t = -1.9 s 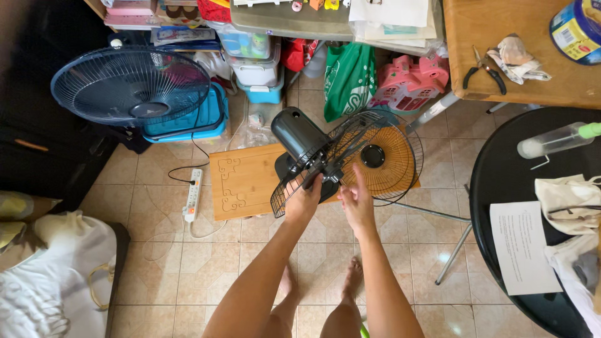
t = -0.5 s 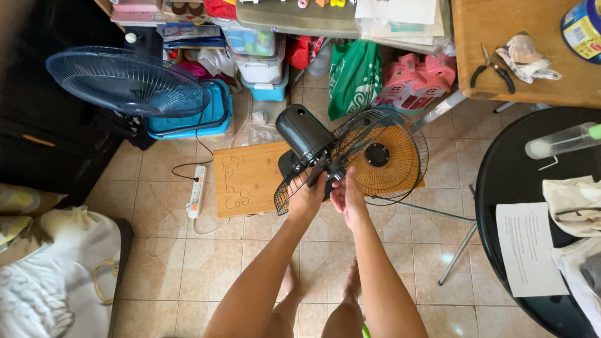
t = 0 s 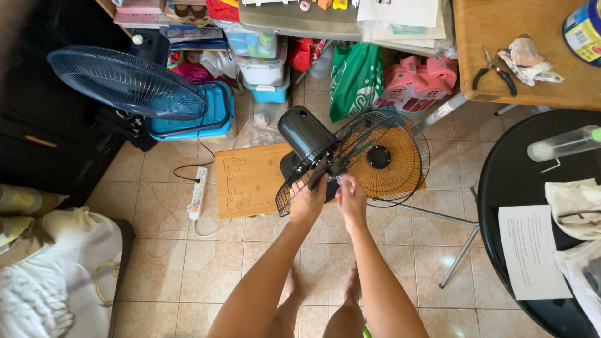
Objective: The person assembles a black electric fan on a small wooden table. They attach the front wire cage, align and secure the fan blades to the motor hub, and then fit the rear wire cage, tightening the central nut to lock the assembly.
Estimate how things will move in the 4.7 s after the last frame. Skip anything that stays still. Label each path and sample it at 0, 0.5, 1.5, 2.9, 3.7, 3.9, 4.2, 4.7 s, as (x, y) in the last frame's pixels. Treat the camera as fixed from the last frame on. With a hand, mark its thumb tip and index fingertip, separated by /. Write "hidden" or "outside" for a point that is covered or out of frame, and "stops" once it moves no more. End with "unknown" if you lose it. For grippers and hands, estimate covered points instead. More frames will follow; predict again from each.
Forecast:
round wire front fan cage: (378, 157) (378, 157) (378, 157) (378, 157) (378, 157) (383, 143) (396, 138) (380, 152)
black plastic fan rim ring: (376, 161) (376, 161) (376, 161) (376, 161) (376, 161) (377, 163) (385, 186) (340, 230)
left hand: (327, 180)/(323, 172) (327, 178)/(323, 173) (325, 177)/(323, 172) (363, 213)/(363, 204) (345, 203)/(335, 203) (348, 199)/(346, 198) (352, 220)/(350, 215) (295, 263)/(297, 253)
right hand: (343, 176)/(338, 180) (348, 168)/(340, 185) (345, 171)/(336, 183) (373, 207)/(376, 190) (379, 198)/(375, 190) (387, 194)/(383, 185) (394, 187)/(392, 181) (379, 192)/(378, 186)

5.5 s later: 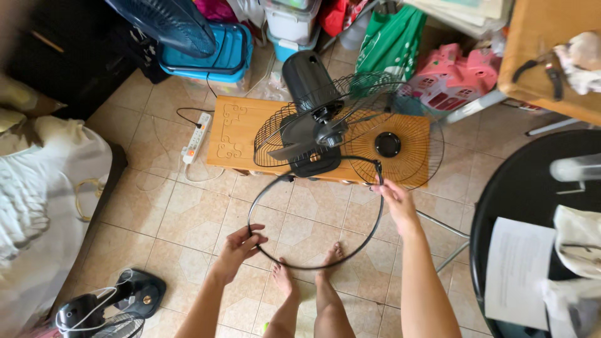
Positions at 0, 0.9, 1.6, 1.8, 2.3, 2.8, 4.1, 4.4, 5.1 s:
black electric fan: (317, 115) (317, 115) (317, 115) (317, 115) (317, 115) (317, 115) (320, 99) (315, 101) (307, 97)
black plastic fan rim ring: (316, 213) (340, 136) (332, 123) (330, 120) (329, 118) (325, 117) (348, 102) (346, 93) (336, 121)
left hand: (256, 238)/(262, 229) (292, 176)/(279, 164) (266, 158)/(259, 157) (265, 158)/(257, 157) (264, 156)/(252, 155) (264, 155)/(258, 149) (301, 121)/(301, 101) (297, 127)/(297, 106) (294, 129)/(293, 107)
right hand: (380, 186)/(377, 176) (398, 114)/(395, 99) (392, 94)/(386, 77) (388, 97)/(384, 82) (387, 100)/(380, 86) (380, 94)/(375, 77) (396, 101)/(403, 78) (359, 148)/(361, 142) (343, 143)/(341, 140)

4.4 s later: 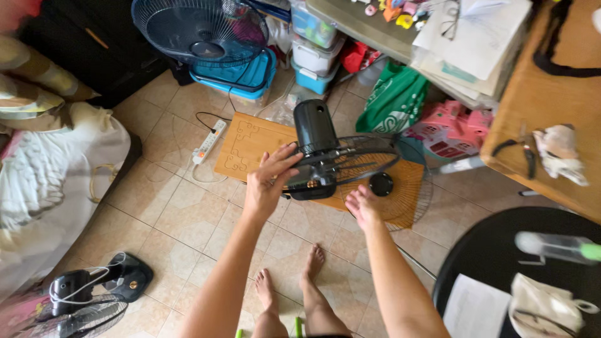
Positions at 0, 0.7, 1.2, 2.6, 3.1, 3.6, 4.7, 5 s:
black electric fan: (317, 150) (309, 145) (312, 146) (326, 148) (305, 144) (302, 139) (308, 122) (313, 123)
black plastic fan rim ring: (340, 160) (342, 171) (343, 173) (351, 163) (334, 148) (335, 151) (340, 143) (345, 139)
left hand: (296, 172)/(299, 155) (294, 174)/(296, 156) (295, 173)/(298, 156) (336, 182)/(327, 137) (302, 166)/(300, 134) (324, 156)/(316, 124) (355, 137)/(351, 107) (353, 132)/(356, 109)
right hand: (357, 188)/(360, 181) (343, 178)/(342, 175) (338, 183)/(338, 177) (365, 179)/(376, 171) (354, 145)/(364, 130) (345, 149)/(344, 145) (369, 110)/(368, 98) (373, 113)/(380, 99)

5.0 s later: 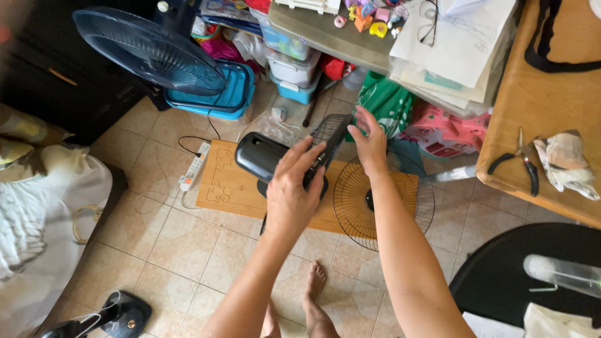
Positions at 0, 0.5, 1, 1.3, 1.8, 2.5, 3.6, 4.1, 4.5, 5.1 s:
black electric fan: (274, 161) (282, 163) (284, 165) (288, 168) (287, 173) (291, 177) (266, 163) stops
round wire front fan cage: (378, 200) (378, 200) (378, 200) (378, 200) (378, 200) (378, 200) (373, 200) (388, 193) (420, 195) (417, 193)
black plastic fan rim ring: (324, 160) (319, 166) (319, 168) (319, 183) (322, 186) (329, 184) (305, 171) stops
left hand: (320, 169)/(320, 143) (308, 185)/(299, 159) (311, 197)/(301, 174) (300, 222)/(296, 209) (308, 228)/(301, 214) (307, 229)/(304, 218) (357, 230)/(357, 222) (361, 216)/(359, 204) (359, 203)/(342, 186) (391, 227)/(369, 170)
right hand: (352, 128)/(358, 111) (363, 169)/(364, 158) (341, 162)/(329, 165) (303, 201)/(306, 191) (310, 203)/(307, 191) (324, 206)/(320, 193) (348, 248)/(347, 238) (431, 209)/(420, 206) (559, 244)/(540, 240) (487, 214)/(474, 211)

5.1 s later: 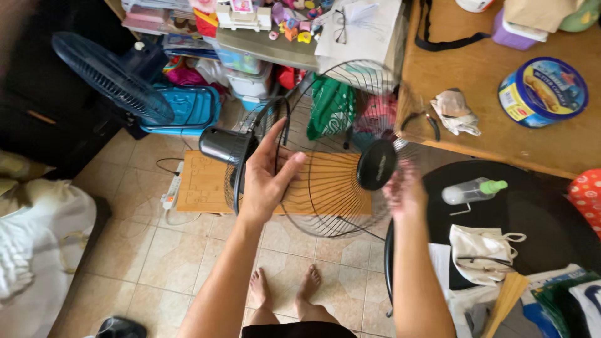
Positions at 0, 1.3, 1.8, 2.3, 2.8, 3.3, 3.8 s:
round wire front fan cage: (352, 158) (275, 154) (257, 151) stops
left hand: (300, 158)/(283, 123) (256, 154)/(253, 135) (243, 156)/(241, 136) (239, 156)/(237, 138) (233, 156)/(232, 132) (238, 152)/(229, 131) (234, 151)/(227, 131)
right hand: (412, 168)/(404, 169) (280, 163)/(272, 153) (269, 161)/(260, 144) (270, 165)/(259, 158) (272, 166)/(266, 156) (268, 162)/(256, 152) (267, 163)/(259, 153)

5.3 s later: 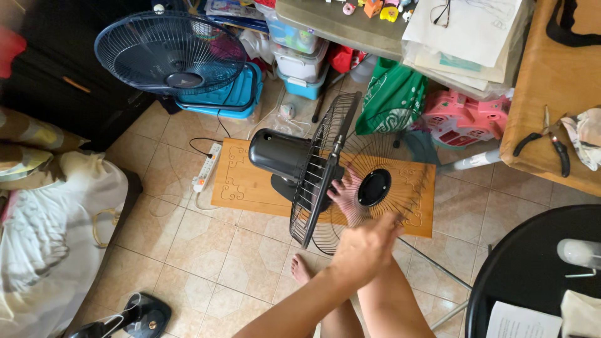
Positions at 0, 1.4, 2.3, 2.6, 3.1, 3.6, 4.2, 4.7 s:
round wire front fan cage: (374, 188) (354, 153) (354, 152) (354, 153) (357, 153) stops
left hand: (403, 230)/(397, 218) (354, 180)/(323, 144) (357, 195)/(326, 141) (357, 193)/(329, 141) (359, 194)/(332, 142) (357, 194)/(333, 142) (361, 192)/(336, 143) (362, 193)/(334, 144)
right hand: (358, 172)/(345, 165) (358, 155)/(339, 144) (359, 160)/(340, 150) (358, 161)/(341, 150) (357, 158)/(342, 146) (352, 175)/(341, 159) (346, 178)/(338, 162) (352, 174)/(339, 159)

